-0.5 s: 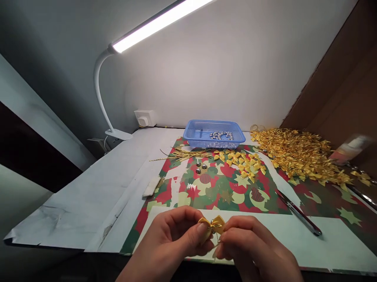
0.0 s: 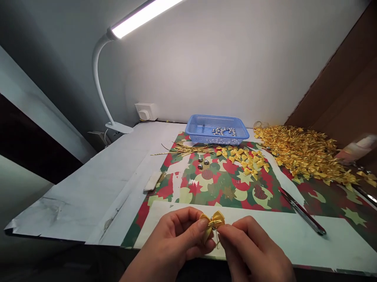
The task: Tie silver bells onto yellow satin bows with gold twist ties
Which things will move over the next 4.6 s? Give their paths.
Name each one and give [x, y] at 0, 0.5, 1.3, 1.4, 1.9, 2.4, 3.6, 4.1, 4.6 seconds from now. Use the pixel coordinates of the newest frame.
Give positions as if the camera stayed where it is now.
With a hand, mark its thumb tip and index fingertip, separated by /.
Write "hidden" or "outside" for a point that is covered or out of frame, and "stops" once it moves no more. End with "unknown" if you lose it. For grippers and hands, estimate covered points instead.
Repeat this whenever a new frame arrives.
yellow satin bow with bell and gold loop: [213, 222] [213, 221] [214, 223] [214, 223] [214, 227] [214, 228] [213, 236] [211, 241] [212, 241]
left hand: [213, 217]/[210, 231] [211, 216]/[211, 229] [212, 220]/[212, 233] [213, 219]/[213, 232] [215, 224]/[218, 233] [215, 222]/[214, 229] unknown

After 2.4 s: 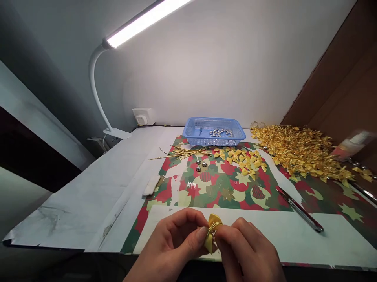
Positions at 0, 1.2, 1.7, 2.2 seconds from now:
yellow satin bow with bell and gold loop: [212, 230] [211, 238] [210, 243] [210, 243]
right hand: [221, 236]/[217, 241] [221, 237]/[214, 248] [219, 240]/[217, 253] [219, 241]/[216, 256]

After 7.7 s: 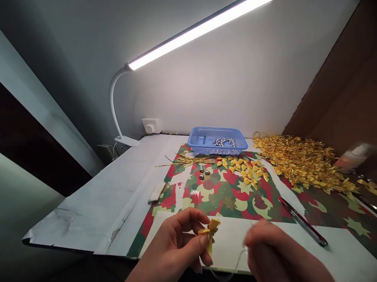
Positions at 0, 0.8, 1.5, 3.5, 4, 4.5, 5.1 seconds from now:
yellow satin bow with bell and gold loop: [211, 231] [217, 238] [215, 231] [224, 225] [219, 225] [213, 229] [214, 230]
left hand: [215, 232]/[211, 227] [218, 238]/[220, 248] [217, 231]/[218, 234] [221, 220]/[227, 241] [220, 225]/[220, 235] [215, 220]/[210, 238] [214, 219]/[206, 239]
right hand: [245, 233]/[236, 228] [220, 232]/[223, 259] [220, 233]/[219, 245] unknown

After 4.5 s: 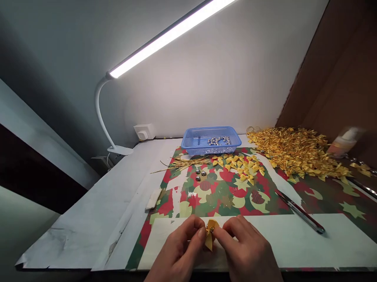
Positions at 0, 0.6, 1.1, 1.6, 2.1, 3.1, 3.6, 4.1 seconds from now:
left hand: [210, 223]/[208, 242] [209, 223]/[204, 243] [211, 227]/[208, 246] [212, 222]/[207, 244] [217, 226]/[211, 249] [215, 225]/[213, 242] [204, 230]/[204, 244] [199, 215]/[192, 228]
right hand: [223, 232]/[216, 238] [224, 236]/[219, 248] [221, 232]/[215, 243] [225, 235]/[218, 246] [222, 234]/[216, 242] [228, 213]/[228, 224] [216, 219]/[217, 233] [218, 218]/[218, 232]

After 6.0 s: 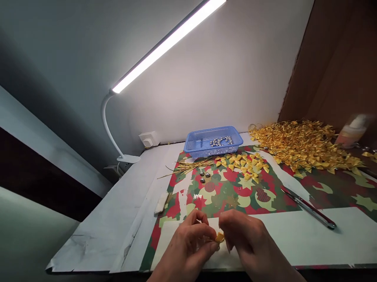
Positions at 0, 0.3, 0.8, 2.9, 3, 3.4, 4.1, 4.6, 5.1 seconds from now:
yellow satin bow with bell and gold loop: [219, 237] [205, 232] [206, 234] [200, 233] [202, 233] [203, 233] [205, 231] [218, 234] [217, 229]
metal thread snips: [309, 208] [309, 208] hidden hidden hidden hidden [261, 198] [271, 208] [271, 208]
thin yellow thread: hidden [230, 228] [244, 225] [227, 225] [228, 226] [227, 228] [225, 232] hidden hidden
left hand: [219, 242]/[220, 250] [206, 233]/[206, 243] [204, 234]/[204, 244] [205, 235]/[205, 229] [206, 236]/[206, 230] unknown
right hand: [228, 232]/[226, 245] [250, 206]/[246, 217] [289, 193]/[286, 202] unknown

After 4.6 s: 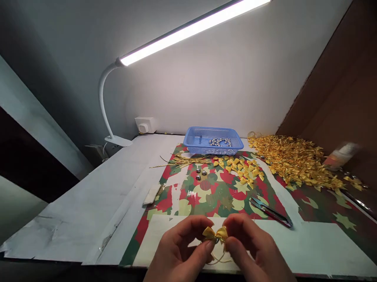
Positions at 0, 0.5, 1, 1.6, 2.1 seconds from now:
yellow satin bow with bell and gold loop: [216, 234] [215, 229] [213, 230] [215, 231] [211, 246]
left hand: [217, 238]/[215, 227] [214, 239]/[213, 233] [215, 235]/[212, 232] [213, 235]/[211, 244] [216, 252]/[213, 239]
right hand: [229, 233]/[224, 234] [225, 231]/[222, 236] [219, 234]/[218, 240] [218, 231]/[216, 217] [217, 243]/[209, 221]

